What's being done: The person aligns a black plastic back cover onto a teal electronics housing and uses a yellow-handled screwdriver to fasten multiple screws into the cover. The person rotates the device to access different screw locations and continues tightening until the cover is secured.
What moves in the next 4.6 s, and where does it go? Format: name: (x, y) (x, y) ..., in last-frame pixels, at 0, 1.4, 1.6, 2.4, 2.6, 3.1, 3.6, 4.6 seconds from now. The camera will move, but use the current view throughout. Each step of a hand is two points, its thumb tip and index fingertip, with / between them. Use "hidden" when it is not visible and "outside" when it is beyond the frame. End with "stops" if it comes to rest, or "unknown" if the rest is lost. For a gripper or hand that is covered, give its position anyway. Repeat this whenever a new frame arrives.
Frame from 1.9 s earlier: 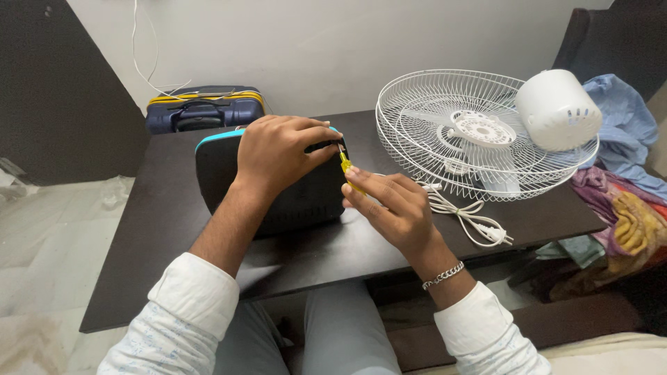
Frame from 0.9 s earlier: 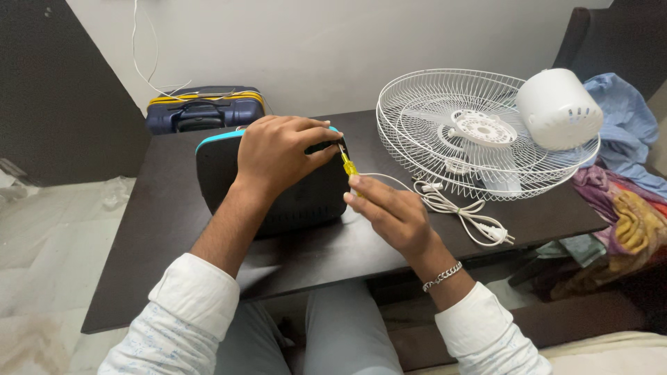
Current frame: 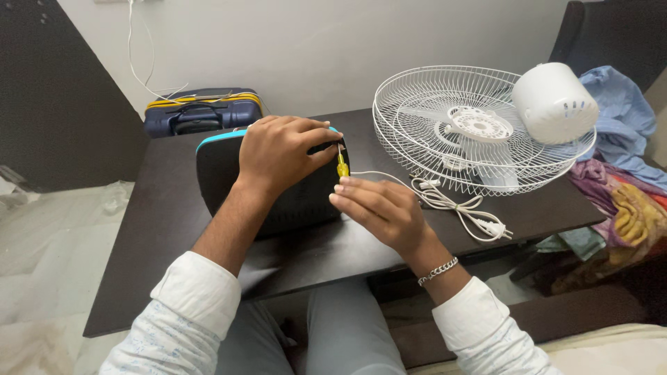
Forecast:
yellow-handled screwdriver: (343, 172) (349, 177) (350, 176) (344, 170) (350, 167) (348, 168) (350, 177) (421, 198)
right hand: (342, 204)/(336, 197) (336, 206)/(337, 198) (337, 203)/(339, 194) (344, 193)/(339, 189) (342, 191)/(348, 183) (345, 191)/(344, 183) (335, 188)/(351, 176) (415, 205)/(414, 189)

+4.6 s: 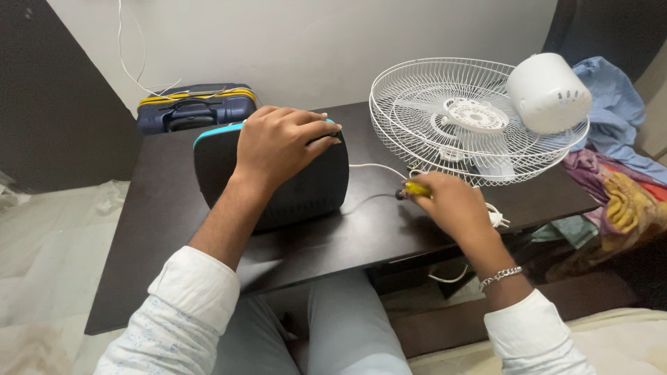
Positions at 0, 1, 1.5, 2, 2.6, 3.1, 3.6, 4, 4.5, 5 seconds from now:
yellow-handled screwdriver: (417, 189) (385, 190) (342, 207) (279, 175) (238, 174) (236, 168) (227, 166) (226, 158) (229, 162) (252, 163)
teal housing with black cover: (271, 175) (260, 183) (260, 183) (260, 183) (266, 179) (268, 179) (271, 182) (273, 182) (268, 185) (266, 183)
small black rubber foot with screw: (400, 195) (377, 199) (324, 210) (253, 176) (212, 172) (208, 169) stops
left hand: (335, 140)/(331, 131) outside outside (215, 157)/(192, 122) (196, 159)/(204, 142) (197, 162)/(206, 144) (204, 167)/(207, 144) (217, 172)/(213, 146) (215, 177)/(212, 159) (212, 173)/(210, 161)
right hand: (412, 196)/(410, 180) (377, 204)/(383, 184) (322, 219)/(329, 203) (254, 186)/(258, 171) (214, 179)/(214, 165) (211, 173)/(211, 163) (201, 171)/(214, 167) (203, 170)/(215, 146) (206, 168)/(225, 163) (225, 160)/(228, 162)

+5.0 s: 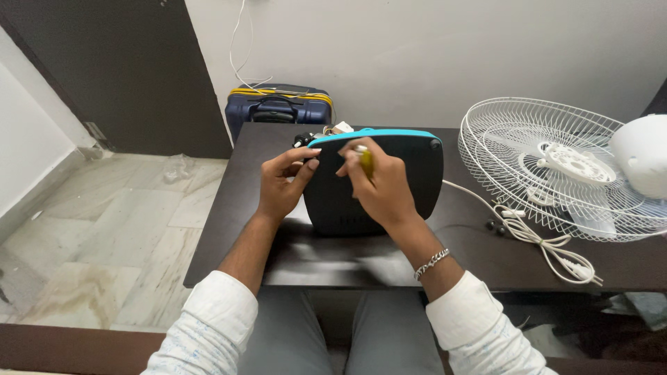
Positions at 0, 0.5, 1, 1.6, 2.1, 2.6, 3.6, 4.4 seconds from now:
yellow-handled screwdriver: (366, 160) (355, 197) (345, 196) (347, 197) (346, 199) (343, 201) (342, 198) (327, 193)
right hand: (346, 153)/(342, 155) (332, 190)/(345, 184) (322, 187)/(337, 184) (324, 184)/(341, 184) (325, 184)/(337, 185) (321, 187)/(334, 187) (317, 190)/(326, 180) (325, 211)/(310, 209)

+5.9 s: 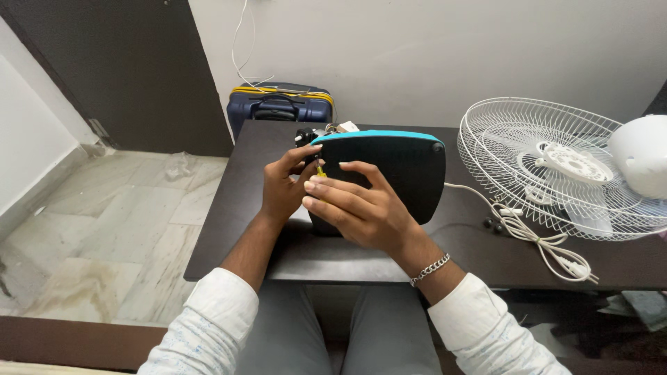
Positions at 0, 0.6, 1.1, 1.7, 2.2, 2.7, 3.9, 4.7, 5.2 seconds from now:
yellow-handled screwdriver: (321, 177) (322, 179) (321, 183) (337, 173) (334, 180) hidden (319, 176) (317, 189) (345, 203)
right hand: (315, 209)/(306, 202) (317, 210)/(310, 207) (321, 209)/(320, 204) (326, 187)/(336, 181) (328, 190)/(323, 183) (312, 204)/(313, 195) (308, 213)/(302, 202) (303, 209)/(302, 197) (341, 192)/(335, 184)

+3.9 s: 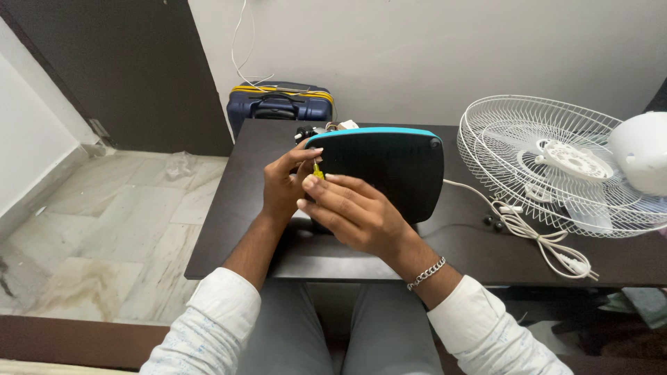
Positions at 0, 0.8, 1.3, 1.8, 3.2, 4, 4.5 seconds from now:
yellow-handled screwdriver: (318, 175) (316, 188) (344, 202) (353, 167) (340, 164) (346, 171) (351, 179)
small black rubber foot with screw: (315, 157) (315, 155) (318, 153) (318, 153) (317, 157) (319, 169) (308, 172)
left hand: (316, 159)/(318, 150) (318, 158)/(318, 145) (323, 162)/(317, 142) (323, 160)/(314, 146) (311, 158)/(313, 151) (314, 174)/(322, 167) (306, 178)/(308, 170)
right hand: (307, 212)/(301, 201) (302, 208)/(301, 196) (340, 192)/(334, 183) (333, 162)/(335, 147) (316, 166)/(321, 153) (323, 177)/(321, 166) (329, 182)/(331, 173)

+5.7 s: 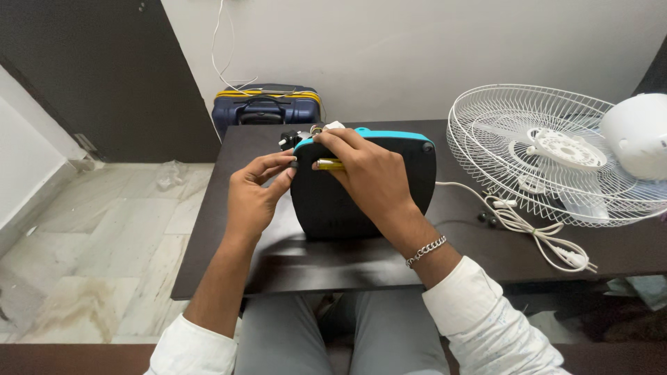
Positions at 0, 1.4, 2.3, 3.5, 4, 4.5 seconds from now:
yellow-handled screwdriver: (329, 165) (327, 166) (330, 167) (351, 173) (333, 200) (329, 196)
left hand: (294, 171)/(292, 160) (299, 167)/(295, 156) (302, 161)/(299, 143) (308, 162)/(300, 147) stops
right hand: (320, 164)/(319, 134) (316, 163)/(322, 133) (318, 162)/(323, 132) (336, 151)/(335, 131) (314, 193)/(331, 194) (310, 185)/(327, 186)

